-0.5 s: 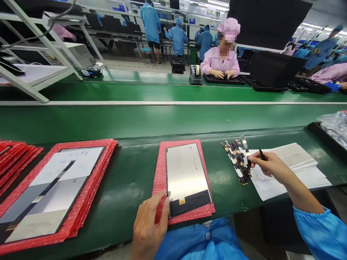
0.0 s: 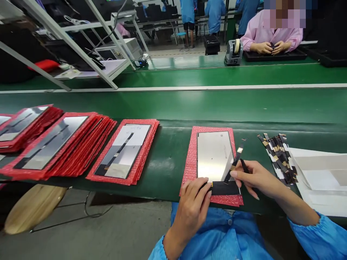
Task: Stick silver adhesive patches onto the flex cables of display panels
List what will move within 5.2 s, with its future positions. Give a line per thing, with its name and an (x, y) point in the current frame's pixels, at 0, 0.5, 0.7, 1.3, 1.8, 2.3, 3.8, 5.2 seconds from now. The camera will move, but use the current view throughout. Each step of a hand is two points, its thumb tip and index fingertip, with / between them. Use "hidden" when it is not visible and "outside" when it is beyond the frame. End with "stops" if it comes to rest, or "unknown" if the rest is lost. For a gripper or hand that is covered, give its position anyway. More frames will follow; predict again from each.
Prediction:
black flex cable with gold bands: (234, 163) (213, 159) (210, 158) (208, 156) (207, 157) (207, 156) (209, 157) (259, 168)
black tweezers: (244, 167) (224, 167) (222, 167) (221, 167) (220, 166) (220, 167) (220, 166) outside
left hand: (209, 194)/(215, 184) (209, 196)/(213, 190) (207, 197)/(212, 191) (207, 198)/(211, 191) (206, 198)/(211, 192) (207, 196)/(211, 184) (211, 202)/(213, 187) unknown
right hand: (233, 174)/(236, 176) (213, 174)/(220, 178) (212, 176)/(219, 179) (212, 176)/(218, 179) (212, 176)/(218, 179) (212, 176)/(218, 179) (212, 175)/(216, 177) outside

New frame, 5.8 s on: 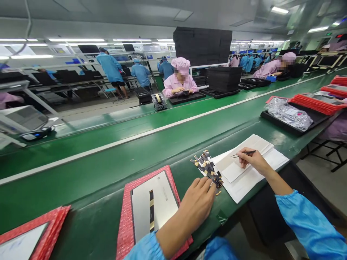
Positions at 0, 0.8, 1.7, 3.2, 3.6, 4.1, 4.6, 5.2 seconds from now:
black tweezers: (244, 154) (239, 153) (238, 153) hidden (219, 208) (205, 209) (196, 209) (200, 213)
silver adhesive patch: hidden hidden (241, 164) hidden (189, 213) (170, 233) (165, 232) (169, 234)

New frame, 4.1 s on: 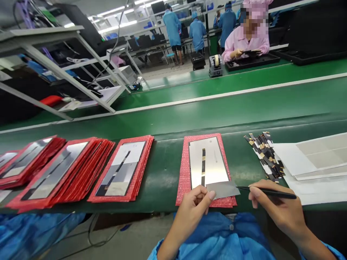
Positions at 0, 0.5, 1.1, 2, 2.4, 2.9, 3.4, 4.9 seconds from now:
black tweezers: (268, 191) (248, 184) (251, 190) (251, 189) (251, 189) (251, 189) (251, 189) (242, 191)
silver adhesive patch: (223, 190) (215, 186) (217, 189) stops
right hand: (251, 189)/(249, 194) (238, 184)/(237, 187) (239, 189)/(238, 191) (239, 189)/(236, 188) (239, 189)/(236, 189) (239, 189)/(236, 190) (239, 188)/(236, 189) (239, 195)/(228, 179)

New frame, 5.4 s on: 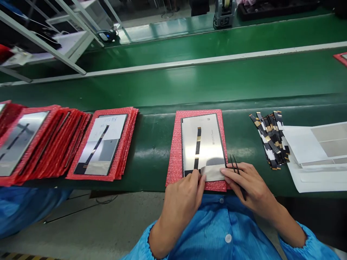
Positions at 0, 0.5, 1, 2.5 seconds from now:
display panel on red bubble sleeve: (203, 146) (203, 146) (203, 146) (198, 155)
black flex cable with gold bands: (198, 147) (198, 147) (198, 147) (193, 153)
black tweezers: (238, 177) (238, 177) (227, 183) (223, 180)
silver adhesive patch: (213, 173) (215, 172) (210, 173) (203, 175)
left hand: (206, 179)/(199, 184) (214, 191)/(217, 173) (207, 195)/(207, 174) (175, 151)/(176, 155)
right hand: (229, 182)/(221, 172) (228, 183)/(221, 172) (228, 187)/(211, 181) (220, 193)/(213, 188)

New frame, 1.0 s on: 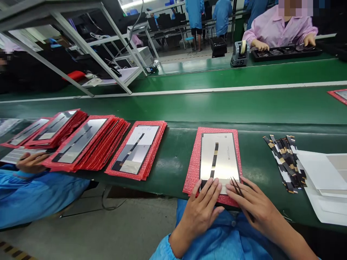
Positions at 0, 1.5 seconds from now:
display panel on red bubble sleeve: (219, 160) (215, 168)
black flex cable with gold bands: (215, 160) (211, 166)
silver adhesive patch: (226, 186) (218, 188)
left hand: (222, 209)/(223, 187) (195, 161)/(194, 165)
right hand: (242, 204)/(227, 193) (235, 207)/(230, 197)

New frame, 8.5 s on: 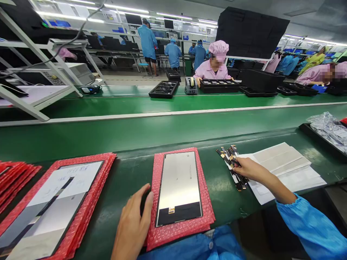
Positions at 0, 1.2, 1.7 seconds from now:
black tweezers: (236, 163) (196, 178) (183, 187)
black flex cable with gold bands: hidden (188, 177) (176, 182)
left hand: (152, 199)/(152, 185) (174, 221)/(175, 210) (168, 231)/(165, 211)
right hand: (233, 170)/(238, 170) (183, 192)/(188, 195) (171, 200)/(179, 204)

